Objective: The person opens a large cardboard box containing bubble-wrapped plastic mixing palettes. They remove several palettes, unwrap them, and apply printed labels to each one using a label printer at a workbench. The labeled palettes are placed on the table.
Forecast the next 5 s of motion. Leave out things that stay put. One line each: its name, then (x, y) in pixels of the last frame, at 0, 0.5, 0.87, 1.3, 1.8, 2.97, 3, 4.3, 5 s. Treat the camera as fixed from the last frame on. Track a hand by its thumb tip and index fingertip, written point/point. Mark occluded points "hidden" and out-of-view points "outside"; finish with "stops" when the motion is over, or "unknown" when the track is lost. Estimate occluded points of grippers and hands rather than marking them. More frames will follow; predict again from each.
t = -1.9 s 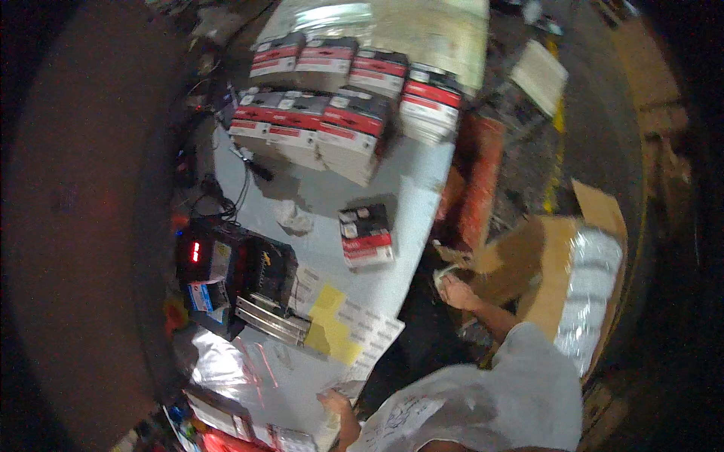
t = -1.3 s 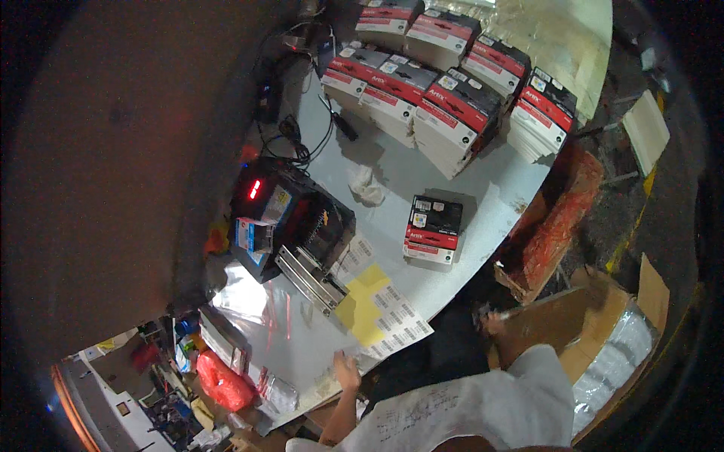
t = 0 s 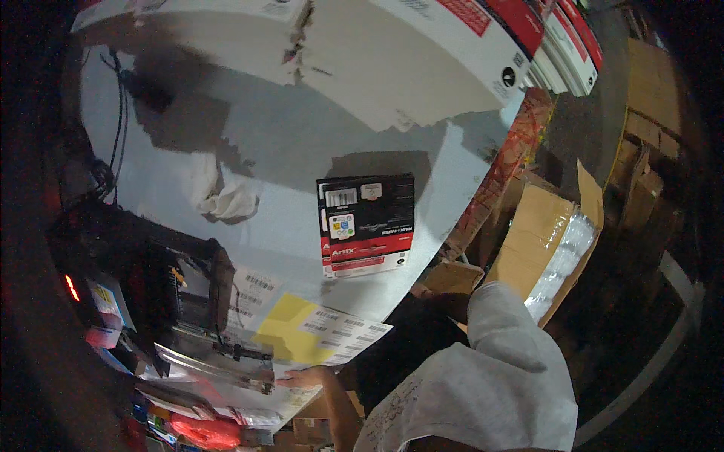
large cardboard box of palettes: (543, 249) (543, 249) (543, 249) (543, 249) (543, 249) (543, 249) (543, 249) (543, 251) (546, 266)
left hand: (286, 364)/(274, 376) (287, 364)/(275, 377) (292, 368)/(280, 378) (291, 369)/(280, 374) (328, 379)/(319, 370) (328, 302)/(326, 300) (324, 297)/(321, 296) (490, 151)/(502, 123) (489, 131)/(492, 111)
right hand: (432, 266)/(432, 267) (412, 269)/(415, 271) (413, 250)/(418, 250) (423, 217)/(427, 215) (432, 229)/(426, 224) (433, 244)/(441, 221) (438, 250)/(449, 227) (555, 196)/(555, 199) (494, 210)/(496, 210)

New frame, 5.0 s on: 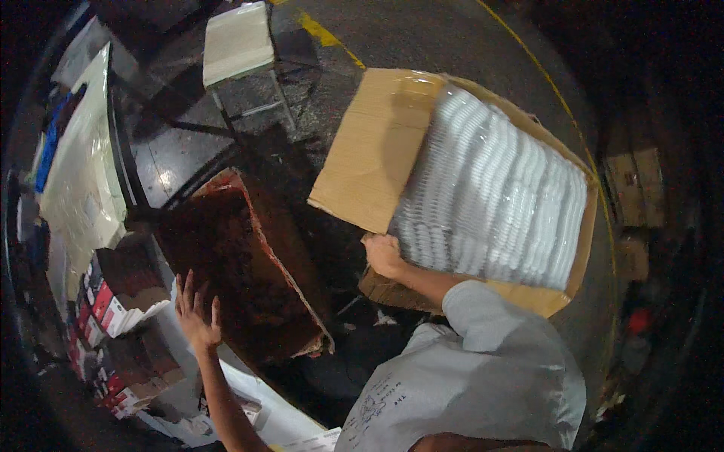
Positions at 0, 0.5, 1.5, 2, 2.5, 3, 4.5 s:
large cardboard box of palettes: (481, 198) (489, 213) (465, 187) (451, 161) (456, 168) (433, 170) (442, 177)
left hand: (213, 300)/(204, 287) (280, 347)/(259, 337) (386, 237)/(364, 226) (335, 119)/(329, 107) (325, 126)/(320, 120) (313, 188)/(306, 187) (300, 442)/(296, 439)
right hand: (364, 246)/(368, 240) (432, 277)/(436, 252) (486, 281)/(491, 269) (439, 264)/(444, 253) (425, 259)/(428, 239) (436, 297)/(442, 280) (357, 226)/(365, 191)

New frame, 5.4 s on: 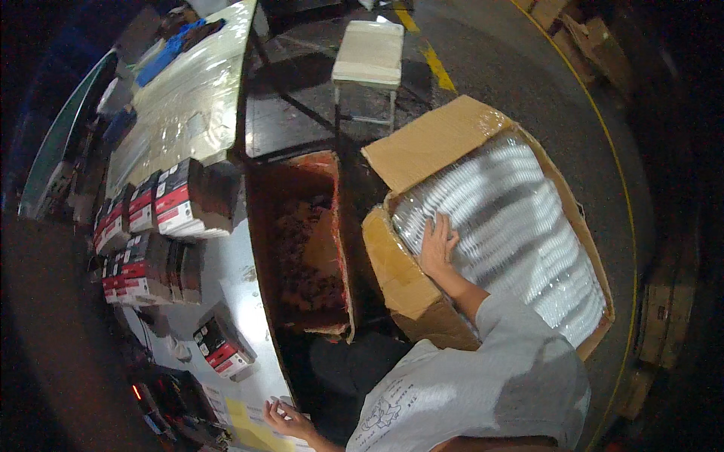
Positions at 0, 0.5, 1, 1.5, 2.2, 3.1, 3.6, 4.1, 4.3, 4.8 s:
stack of bagged white palettes: hidden (419, 216) (320, 382) (332, 382) (306, 397) (303, 427) (302, 446) outside stops
stack of bagged white palettes: hidden hidden hidden hidden (425, 220) (439, 217) (450, 169) outside outside outside
left hand: (280, 404)/(277, 402) (290, 402)/(289, 399) (354, 411)/(299, 363) (337, 407)/(319, 379) (321, 420)/(305, 399) (317, 439)/(302, 418) outside/(298, 435) outside/(293, 434) outside/(298, 438) outside/(293, 439)
right hand: (417, 250)/(431, 221) (412, 240)/(434, 207) (342, 401)/(335, 344) (389, 311)/(408, 276) (420, 236)/(428, 203) (439, 207)/(445, 192) (458, 171)/(463, 152) (270, 434)/(266, 422) (267, 443)/(248, 425) (303, 441)/(272, 411)

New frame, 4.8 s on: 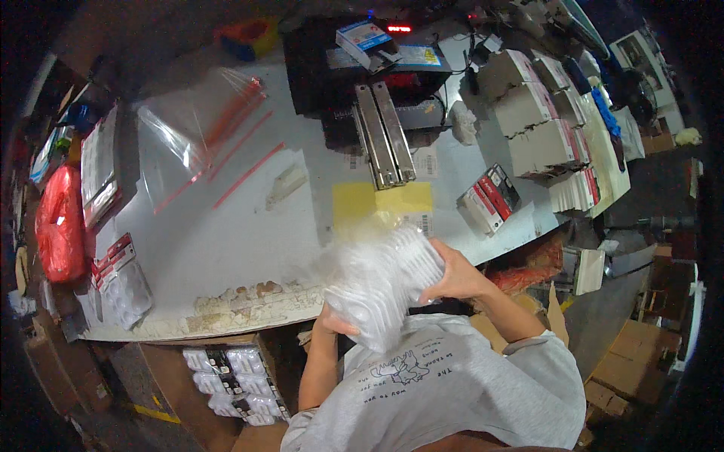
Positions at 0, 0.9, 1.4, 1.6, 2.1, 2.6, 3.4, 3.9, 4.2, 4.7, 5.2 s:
stack of bagged white palettes: (364, 296) (375, 267) (395, 283) (393, 277) stops
stack of bagged white palettes: (414, 260) (441, 239) (443, 259) (452, 255) stops
red Artix header card: hidden hidden hidden hidden hidden hidden hidden (485, 192) (487, 192) (422, 213) (421, 222)
bagged white six-well palette: hidden hidden hidden hidden hidden hidden (395, 276) (395, 276) (395, 276) (410, 279) (416, 280)
left hand: (355, 334)/(357, 266) (372, 269)/(350, 254) (374, 278)/(352, 261) (360, 266)/(335, 259) (423, 295)/(418, 266) (415, 296)/(411, 285) (360, 276)/(346, 263) (341, 250)/(336, 255) (353, 252)/(349, 256) (396, 242)/(400, 235) (388, 244)/(391, 248)
right hand: (418, 302)/(422, 247) (439, 250)/(456, 214) (449, 258)/(460, 231) (454, 249)/(469, 218) (385, 241)/(382, 203) (385, 264)/(376, 252) (466, 131)/(458, 115) (479, 196)/(504, 162) (481, 202)/(503, 179) (425, 228)/(426, 210) (424, 228)/(422, 206)

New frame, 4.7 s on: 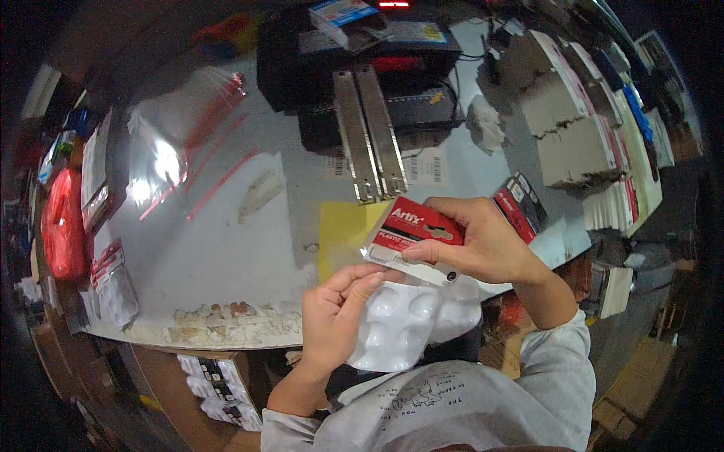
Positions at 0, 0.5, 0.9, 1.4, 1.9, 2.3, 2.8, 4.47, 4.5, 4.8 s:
red Artix header card: (413, 240) (414, 247) (387, 241) (362, 189) (287, 200) (203, 227) stops
bagged white six-well palette: (395, 322) (402, 324) (384, 323) (384, 275) (304, 281) (233, 291) stops
red Artix header card: hidden hidden hidden hidden (504, 209) (510, 208) (408, 265) (362, 188) (362, 188) (221, 226)
bagged white six-well palette: hidden hidden hidden (386, 319) (386, 319) (386, 319) (398, 331) (383, 265) (383, 266) (269, 272)
left hand: (376, 276)/(385, 265) (367, 277)/(373, 280) (341, 275)/(351, 276) (338, 224)/(342, 237) (268, 238)/(266, 241) (355, 289)/(339, 285) (376, 292)/(381, 295) (336, 219)/(339, 227) (336, 221)/(339, 228) (224, 259)/(209, 245)
right hand: (415, 262)/(421, 235) (414, 261)/(415, 229) (433, 262)/(428, 271) (412, 202)/(410, 213) (500, 196)/(513, 167) (503, 217)/(521, 189) (404, 290)/(407, 256) (415, 198)/(412, 209) (418, 196)/(415, 207) (527, 205)/(537, 184)

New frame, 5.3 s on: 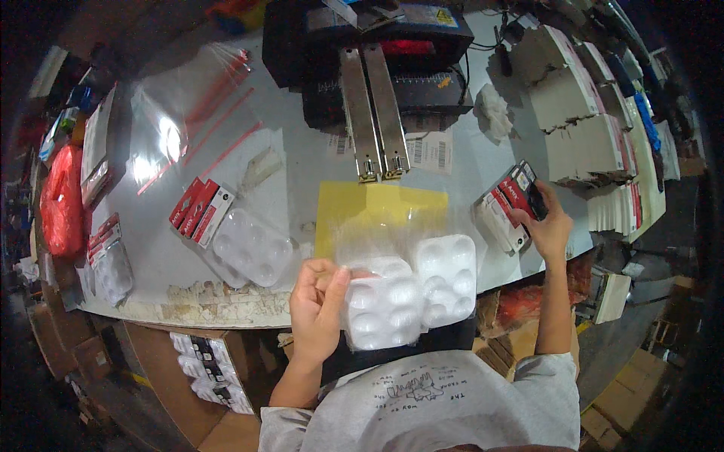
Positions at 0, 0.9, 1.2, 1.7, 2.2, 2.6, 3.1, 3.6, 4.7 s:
red Artix header card: (511, 201) (427, 249) (418, 252) (379, 230) (361, 170) (247, 190) stops
bagged white six-well palette: (382, 303) (402, 317) (400, 316) (381, 312) (376, 251) (267, 249) stops
bagged white six-well palette: hidden hidden hidden hidden (375, 301) (375, 301) (375, 301) (375, 301) (390, 305)
left hand: (343, 271)/(349, 281) (382, 279)/(388, 277) (381, 274)/(382, 273) (339, 257)/(348, 267) (332, 199)/(341, 209) (227, 221)/(207, 210) (277, 275)/(289, 290) (328, 271)/(315, 269) (370, 260)/(378, 252)
right hand: (511, 214)/(542, 183) (429, 270)/(435, 239) (420, 269)/(423, 245) (432, 247)/(431, 258) (418, 181)/(416, 194) (513, 207)/(533, 183) (551, 201)/(537, 189) (533, 208)/(536, 186) (505, 196)/(530, 169)

